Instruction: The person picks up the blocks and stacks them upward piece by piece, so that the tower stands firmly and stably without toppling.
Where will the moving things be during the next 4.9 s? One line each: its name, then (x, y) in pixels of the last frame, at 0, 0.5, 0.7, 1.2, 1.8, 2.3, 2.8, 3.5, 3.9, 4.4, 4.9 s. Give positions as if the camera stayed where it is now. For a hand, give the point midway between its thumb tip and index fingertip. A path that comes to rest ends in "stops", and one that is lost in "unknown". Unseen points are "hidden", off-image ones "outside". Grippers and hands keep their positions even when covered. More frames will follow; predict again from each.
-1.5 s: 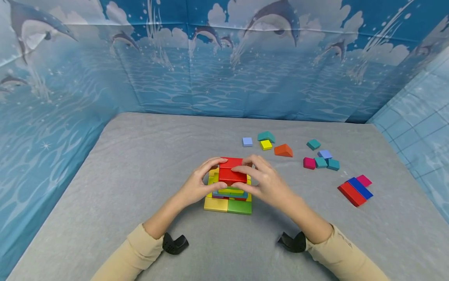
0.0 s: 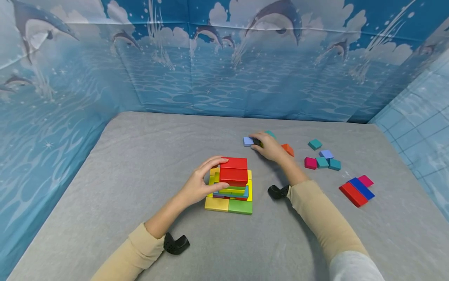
light blue square block: (248, 141) (244, 139) (239, 150) (228, 160) stops
yellow square block: (266, 145) (266, 145) (266, 145) (266, 145) (266, 145) (267, 145) (251, 147) (241, 161) stops
right hand: (257, 141) (253, 143) (248, 152) (238, 162) (268, 140) (274, 146) (259, 149) (249, 163) (249, 163) (284, 148) (319, 159)

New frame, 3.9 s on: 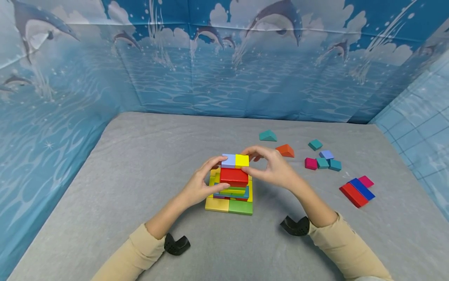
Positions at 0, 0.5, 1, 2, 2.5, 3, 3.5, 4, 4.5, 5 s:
magenta square block: (311, 163) (311, 163) (311, 163) (283, 155) (235, 170) (228, 172) stops
teal square block: (322, 163) (322, 163) (322, 163) (322, 163) (322, 163) (322, 163) (322, 163) (322, 163) (321, 162) (302, 158)
right hand: (249, 163) (285, 148) (320, 159) (291, 158) (243, 172) (236, 174) (239, 172) (313, 146) (326, 163) (308, 160)

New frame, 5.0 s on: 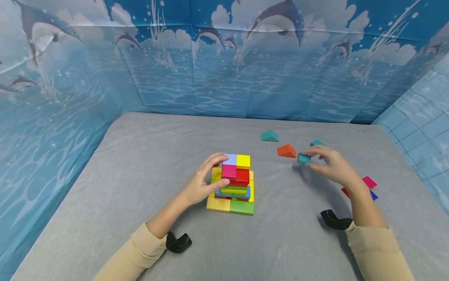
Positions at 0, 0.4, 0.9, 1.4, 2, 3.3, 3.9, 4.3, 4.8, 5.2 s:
teal square block: (304, 159) (258, 171) (244, 173) stops
teal square block: (317, 143) (317, 143) (317, 143) (317, 143) (317, 143) (315, 148) (267, 143) (234, 156) (231, 157) (231, 158)
right hand: (310, 160) (266, 173) (252, 179) (250, 178) (260, 168) (321, 147) (273, 145) (239, 157) (239, 159) (256, 150)

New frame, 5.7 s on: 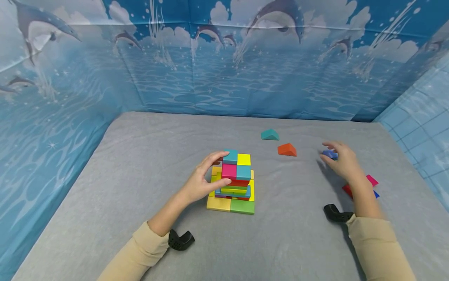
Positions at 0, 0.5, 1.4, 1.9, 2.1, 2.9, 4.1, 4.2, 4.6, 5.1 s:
light blue square block: (330, 155) (329, 155) (249, 154) (244, 157) stops
teal square block: (337, 164) (337, 164) (337, 164) (337, 164) (337, 164) hidden (297, 148) (282, 151) (241, 164) (230, 166)
right hand: (328, 149) (333, 154) (258, 159) (252, 161) (252, 161) (309, 144) (305, 151) (291, 154) (248, 168) (238, 171)

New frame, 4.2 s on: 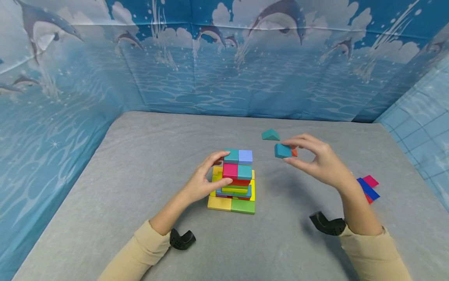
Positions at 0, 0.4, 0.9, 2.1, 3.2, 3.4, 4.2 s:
teal square block: (283, 151) (242, 164) (231, 166) stops
magenta square block: (371, 181) (371, 181) (371, 181) (371, 181) (307, 155) (273, 162) (246, 168)
right hand: (292, 154) (249, 168) (239, 171) (375, 173) (317, 158) (282, 165) (253, 172)

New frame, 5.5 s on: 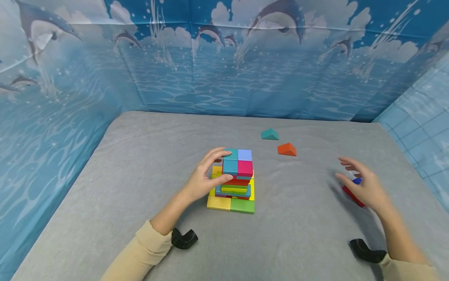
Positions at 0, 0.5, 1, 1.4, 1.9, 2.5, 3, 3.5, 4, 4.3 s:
dark blue rectangular block: (358, 181) (358, 181) (366, 187) (350, 168) (268, 152) (239, 151) stops
right hand: (342, 166) (375, 190) (376, 191) (359, 174) (283, 155) (253, 153) (251, 153) (302, 154) (365, 186) (367, 200)

